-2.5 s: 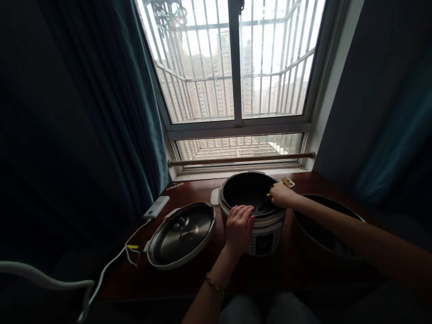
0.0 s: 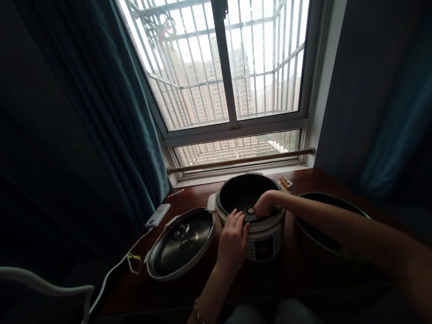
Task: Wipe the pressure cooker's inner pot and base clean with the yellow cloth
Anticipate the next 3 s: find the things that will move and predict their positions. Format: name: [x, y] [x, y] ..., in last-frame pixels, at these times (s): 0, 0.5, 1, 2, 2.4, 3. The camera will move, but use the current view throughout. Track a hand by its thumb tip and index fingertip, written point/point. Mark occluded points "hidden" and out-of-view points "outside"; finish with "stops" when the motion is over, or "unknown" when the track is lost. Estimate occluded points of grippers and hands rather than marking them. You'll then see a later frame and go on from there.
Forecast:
yellow cloth with dark edging: hidden [240, 178] [265, 212] [256, 191] [253, 184] hidden
left hand: [245, 225]/[247, 216] [243, 228]/[246, 216] [242, 227]/[245, 214] [242, 215]/[245, 212] [255, 192]/[256, 194] [247, 221]/[261, 227]
right hand: [256, 220]/[256, 217] [247, 186]/[246, 186] [259, 208]/[259, 207] [272, 205]/[269, 206] stops

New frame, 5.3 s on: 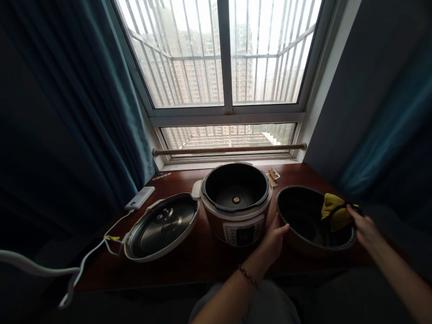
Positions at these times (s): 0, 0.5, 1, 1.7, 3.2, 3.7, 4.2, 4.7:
yellow cloth with dark edging: [337, 212] [310, 180] [270, 133] [258, 155] [257, 172] [318, 189] [300, 240] [300, 240]
inner pot with black interior: [315, 221] [345, 196] [240, 156] [233, 174] [235, 186] stops
left hand: [293, 228]/[288, 208] [299, 209]/[293, 180] [161, 152]/[192, 147] [171, 168]/[195, 162] [199, 190]/[204, 185] [192, 264]/[197, 258] [152, 273]/[160, 262] [145, 279]/[149, 266]

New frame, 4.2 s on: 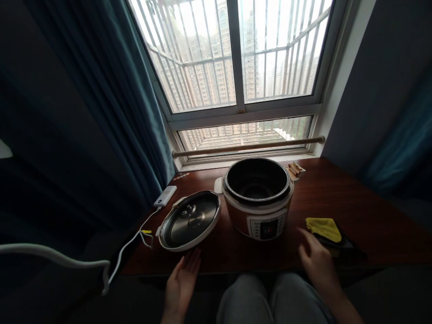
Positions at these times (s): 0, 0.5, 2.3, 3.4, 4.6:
pressure cooker lid: [190, 221] [184, 222] hidden [267, 175] [267, 176]
left hand: [186, 259]/[191, 251] [179, 265]/[181, 254] unknown
right hand: [298, 245]/[293, 231] [203, 227]/[206, 230] [278, 169]/[264, 173] [294, 179]/[293, 169] [295, 175]/[297, 166]

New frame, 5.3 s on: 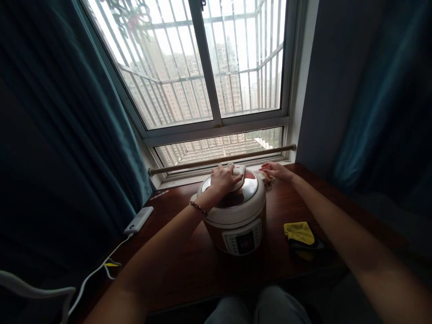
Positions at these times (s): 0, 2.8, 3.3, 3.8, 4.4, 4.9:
yellow cloth with dark edging: [300, 237] [300, 237] [300, 237] [300, 237] [294, 237] [268, 244]
pressure cooker lid: [232, 193] [283, 163] [287, 159] stops
pressure cooker base: [235, 221] [283, 186] [287, 182] stops
left hand: [242, 175]/[232, 167] [250, 160]/[255, 165] [258, 158]/[259, 159] [216, 225]/[218, 220] [180, 303]/[188, 294] [222, 271]/[223, 265]

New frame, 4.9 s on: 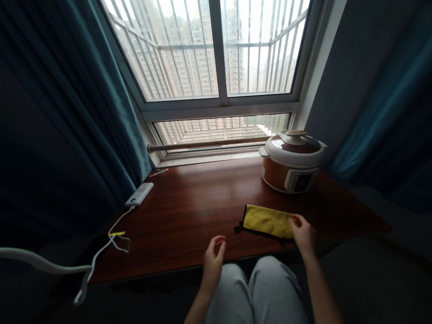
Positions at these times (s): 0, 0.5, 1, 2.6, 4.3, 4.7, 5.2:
yellow cloth with dark edging: [268, 221] [269, 218] [252, 222] [309, 221] stops
left hand: [226, 242]/[226, 237] [248, 224]/[252, 226] [225, 214]/[227, 210] [226, 232]/[223, 219] [242, 214]/[245, 220] stops
right hand: [289, 218]/[289, 216] [290, 234]/[285, 227] [271, 203]/[270, 204] [296, 219]/[292, 214] [234, 217]/[224, 214] [235, 214]/[227, 218] [235, 214]/[227, 217]

